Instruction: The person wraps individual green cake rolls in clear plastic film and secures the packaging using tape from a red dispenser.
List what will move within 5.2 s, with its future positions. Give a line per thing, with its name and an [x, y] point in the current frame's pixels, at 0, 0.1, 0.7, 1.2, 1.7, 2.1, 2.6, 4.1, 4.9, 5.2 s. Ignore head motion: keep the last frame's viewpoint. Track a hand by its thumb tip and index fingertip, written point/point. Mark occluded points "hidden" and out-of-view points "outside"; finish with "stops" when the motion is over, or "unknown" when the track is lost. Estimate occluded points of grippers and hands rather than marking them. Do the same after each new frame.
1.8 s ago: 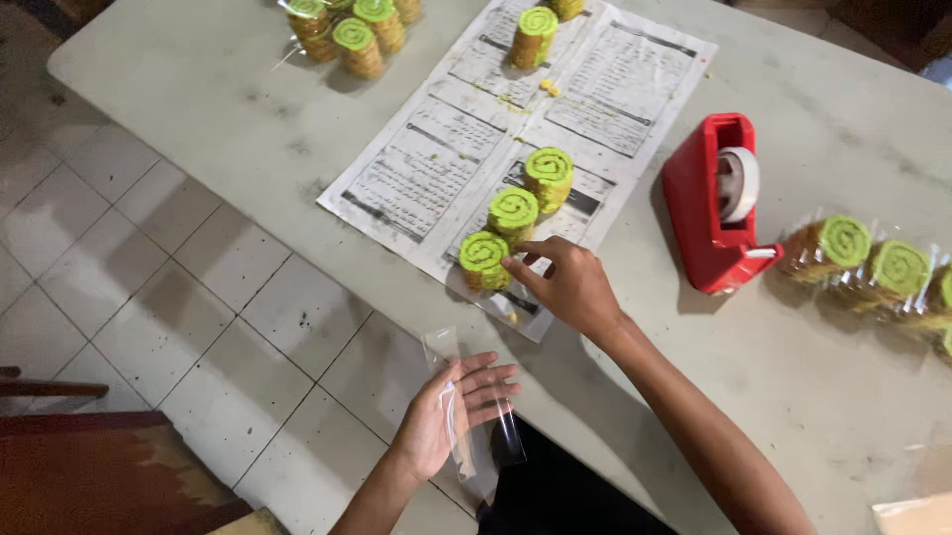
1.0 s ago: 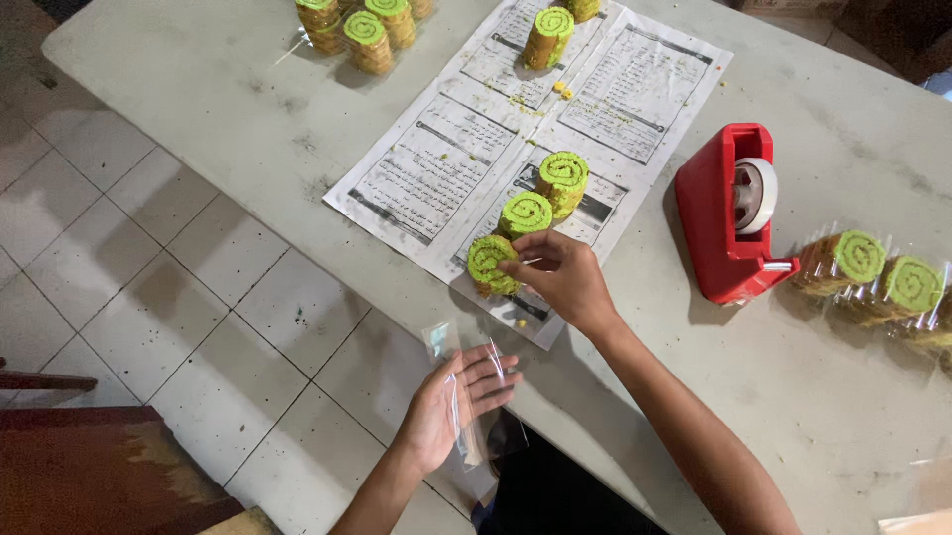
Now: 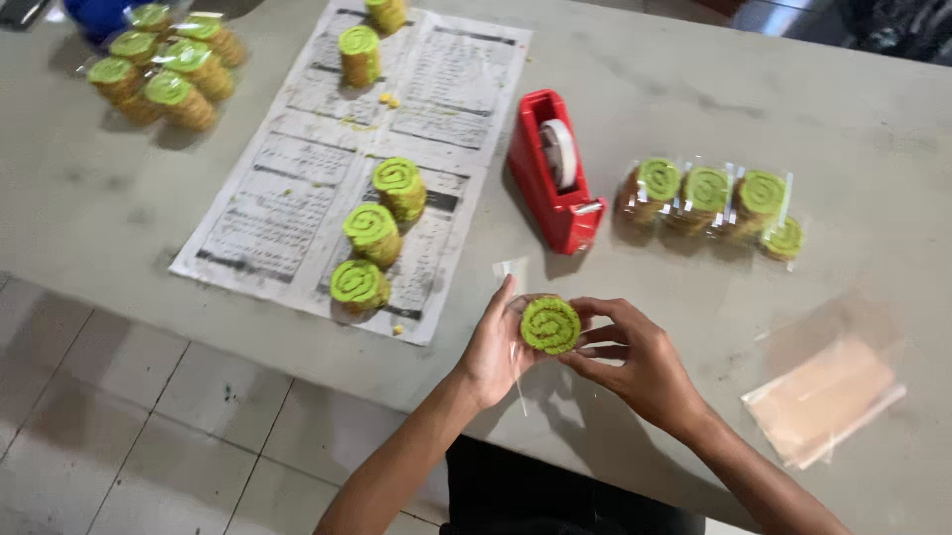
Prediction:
green spiral cake roll slice: [549, 325] [575, 322] [668, 313] [657, 304] [660, 324] [662, 324] [667, 333] [674, 341] [676, 332] [675, 332]
clear plastic film sheet: [533, 336] [558, 333] [662, 321] [658, 305] [665, 318] [669, 316] [672, 324] [682, 335] stops
left hand: [505, 276]/[558, 295] [538, 271]/[588, 296] [662, 274]/[690, 293] [658, 265]/[692, 283] [664, 289]/[694, 302] [670, 289]/[698, 303] [667, 301]/[692, 311] [686, 325]/[684, 325] [685, 317]/[684, 312] [681, 321]/[686, 313]
right hand: [559, 357]/[572, 301] [591, 353]/[604, 298] [681, 341]/[713, 305] [656, 401]/[676, 348] [681, 354]/[687, 347] [671, 380]/[668, 372] [681, 345]/[695, 341] [686, 341]/[709, 287] [698, 347]/[697, 326] [700, 338]/[695, 326]

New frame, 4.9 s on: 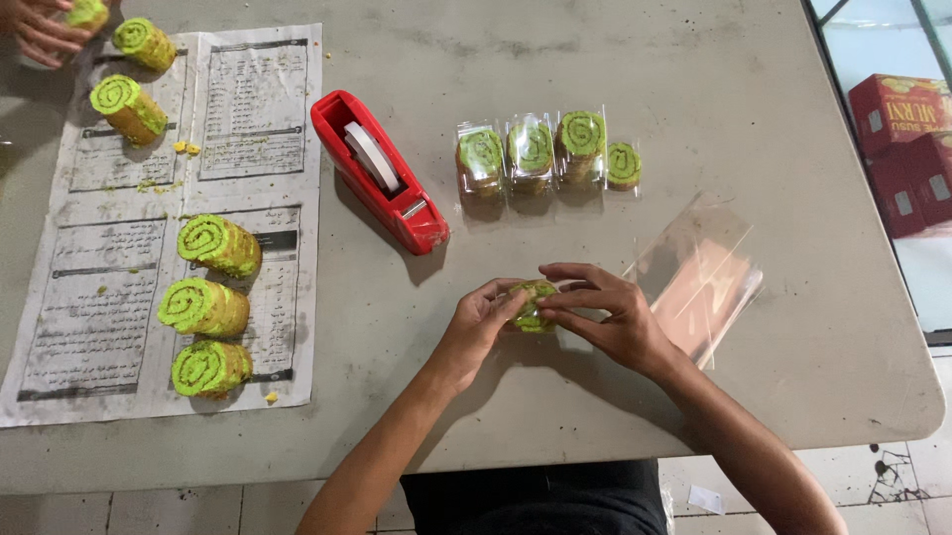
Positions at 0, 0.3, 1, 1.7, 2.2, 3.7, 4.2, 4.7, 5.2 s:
green spiral cake roll slice: [533, 305] [532, 304] [532, 299] [525, 296] [418, 281] [421, 285] stops
clear plastic film sheet: [533, 303] [531, 302] [532, 299] [525, 296] [418, 281] [421, 285] stops
small piece of clear tape: hidden hidden hidden hidden hidden [397, 202] [409, 215] [408, 217] [417, 217]
left hand: [527, 292]/[536, 281] [525, 297]/[534, 283] [522, 291]/[532, 275] [528, 294]/[525, 296] [416, 275]/[418, 267] [415, 284]/[420, 282] stops
right hand: [547, 317]/[538, 299] [549, 306]/[542, 296] [547, 308]/[563, 263] [546, 307]/[557, 260] [497, 226]/[498, 225] [407, 203]/[412, 206] [420, 217]/[423, 230] [413, 222]/[422, 234] [417, 224]/[433, 228]

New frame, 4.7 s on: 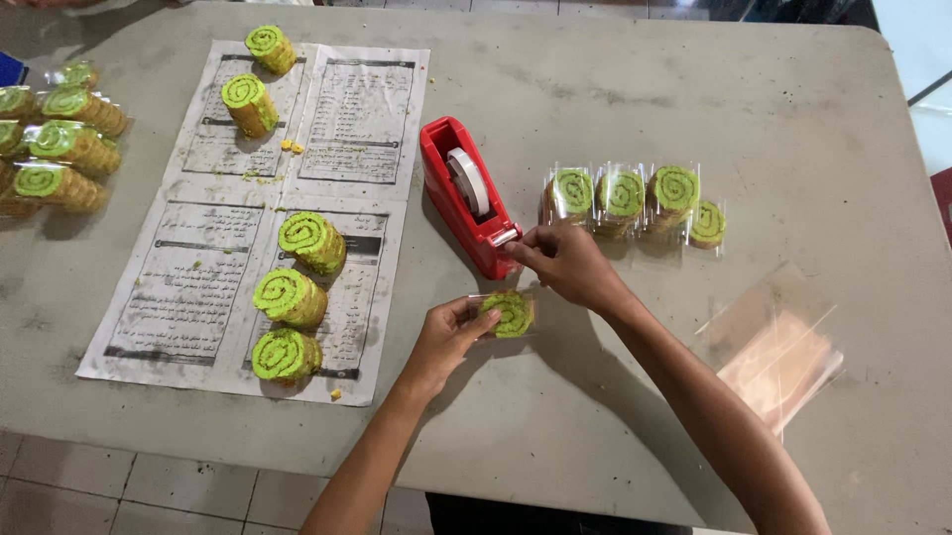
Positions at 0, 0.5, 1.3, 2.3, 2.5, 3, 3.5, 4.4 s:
green spiral cake roll slice: [506, 314] [506, 314] [567, 299] [612, 305] [612, 305] [606, 303] [596, 294] [630, 303]
clear plastic film sheet: [506, 314] [506, 314] [567, 299] [610, 305] [610, 305] [605, 303] [595, 294] [632, 304]
small piece of clear tape: [504, 244] [510, 245] [610, 313] [615, 313] [615, 313] [610, 312] hidden hidden
left hand: [505, 312]/[504, 310] [505, 314]/[503, 310] [573, 298]/[565, 290] [615, 306]/[610, 302] [622, 308]/[615, 303] [612, 300]/[607, 297] [599, 294]/[596, 287] [614, 323]/[612, 314]
right hand: [509, 250]/[513, 262] [511, 251]/[522, 257] [617, 327]/[610, 304] [624, 314]/[646, 297] [622, 314]/[644, 296] [617, 320]/[644, 306] [618, 325]/[643, 282] [660, 310]/[667, 296]

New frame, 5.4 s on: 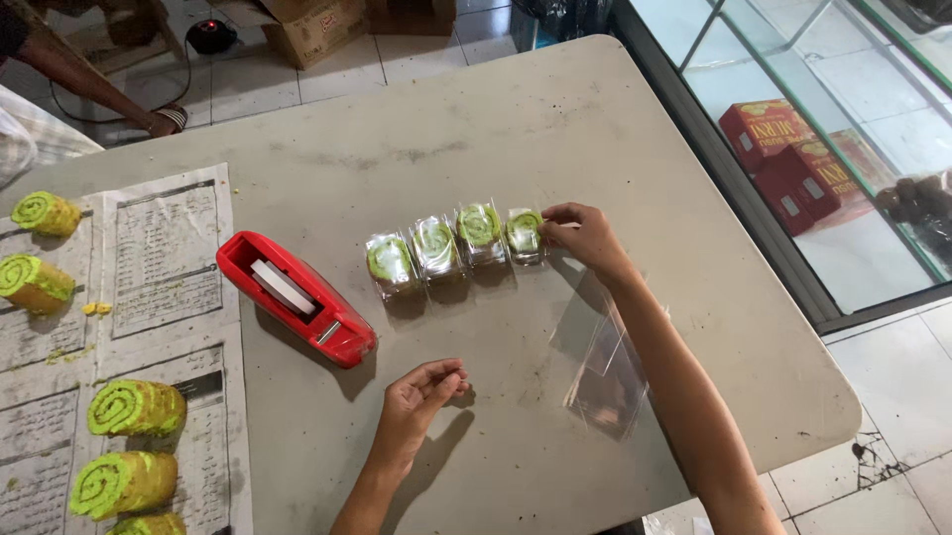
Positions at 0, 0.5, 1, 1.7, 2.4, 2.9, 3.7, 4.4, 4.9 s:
clear plastic film sheet: hidden [596, 305] [596, 305] [596, 305] [602, 308] [601, 317] [633, 290] [592, 326] [481, 375]
right hand: [541, 226]/[540, 219] [577, 211]/[581, 201] [634, 291]/[647, 260] [639, 284]/[648, 266] [639, 276]/[645, 265] [659, 258]/[656, 261] [647, 254]/[630, 263] [612, 307]/[594, 306] [487, 348]/[472, 341]

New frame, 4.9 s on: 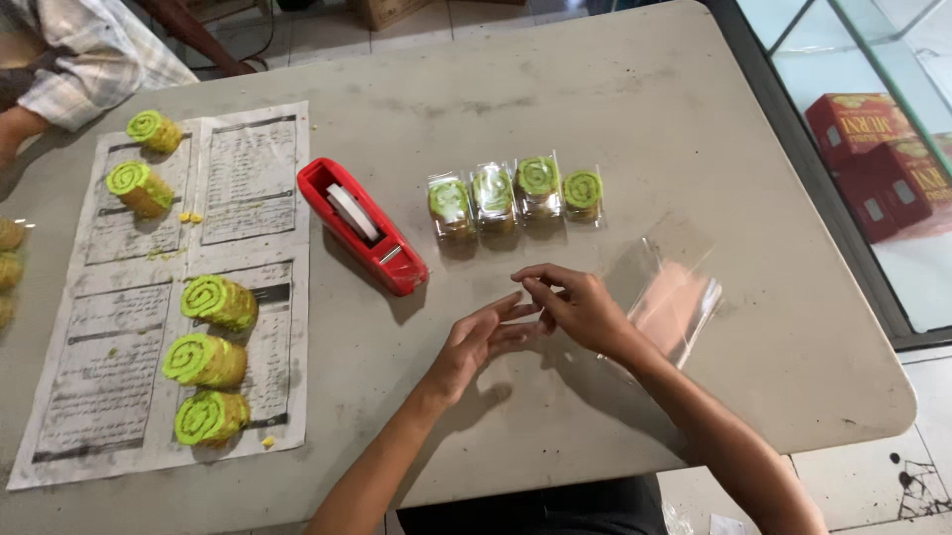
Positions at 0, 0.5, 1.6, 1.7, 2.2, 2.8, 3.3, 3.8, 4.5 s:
green spiral cake roll slice: [202, 419] [202, 419] [202, 419] [202, 419] [202, 419] [201, 418] [183, 432] [297, 417] [439, 361]
clear plastic film sheet: [521, 315] [482, 330] [412, 422] [397, 453] [301, 534] outside outside [334, 461] [450, 371]
left hand: [495, 312]/[523, 295] [458, 287]/[488, 274] [375, 390]/[413, 372] [347, 422]/[391, 401] [213, 534]/[264, 489] outside/[231, 498] outside/[234, 491] [236, 451]/[293, 408] [402, 337]/[443, 326]
right hand: [532, 284]/[518, 278] [499, 340]/[505, 279] [478, 362]/[469, 344] [445, 373]/[436, 356] [232, 418]/[240, 397] [188, 427]/[214, 400] [174, 441]/[182, 423] [298, 424]/[297, 388] [443, 388]/[439, 337]

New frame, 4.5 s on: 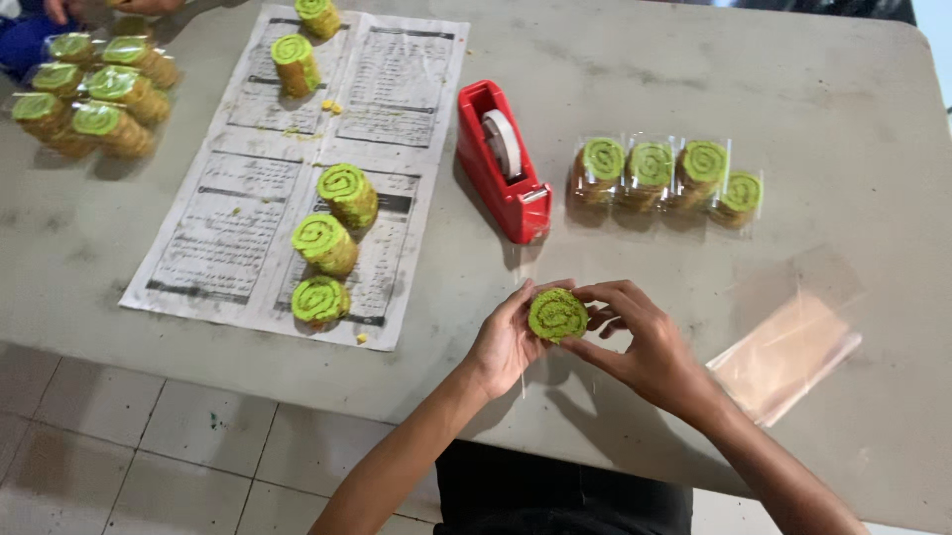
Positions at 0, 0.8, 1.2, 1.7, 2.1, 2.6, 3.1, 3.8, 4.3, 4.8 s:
green spiral cake roll slice: [556, 315] [612, 299] [597, 288] [610, 304] [614, 310] [615, 316] [622, 310] [622, 315] [622, 306] [620, 308]
clear plastic film sheet: [552, 330] [609, 305] [595, 289] [611, 295] [619, 300] [619, 307] stops
left hand: [530, 280]/[569, 283] [606, 266]/[631, 268] [585, 251]/[623, 255] [604, 272]/[634, 273] [610, 282]/[638, 281] [611, 285]/[631, 269] [622, 301]/[629, 290] [628, 302]/[633, 295] [639, 292]/[643, 279] [621, 295]/[628, 278]
right hand: [568, 341]/[576, 290] [625, 325]/[639, 275] [612, 376]/[622, 323] [629, 330]/[633, 322] [633, 312]/[647, 313] [627, 319]/[661, 275] [638, 311]/[665, 272] [647, 312]/[644, 299] [639, 322]/[636, 302] [641, 317]/[639, 300]

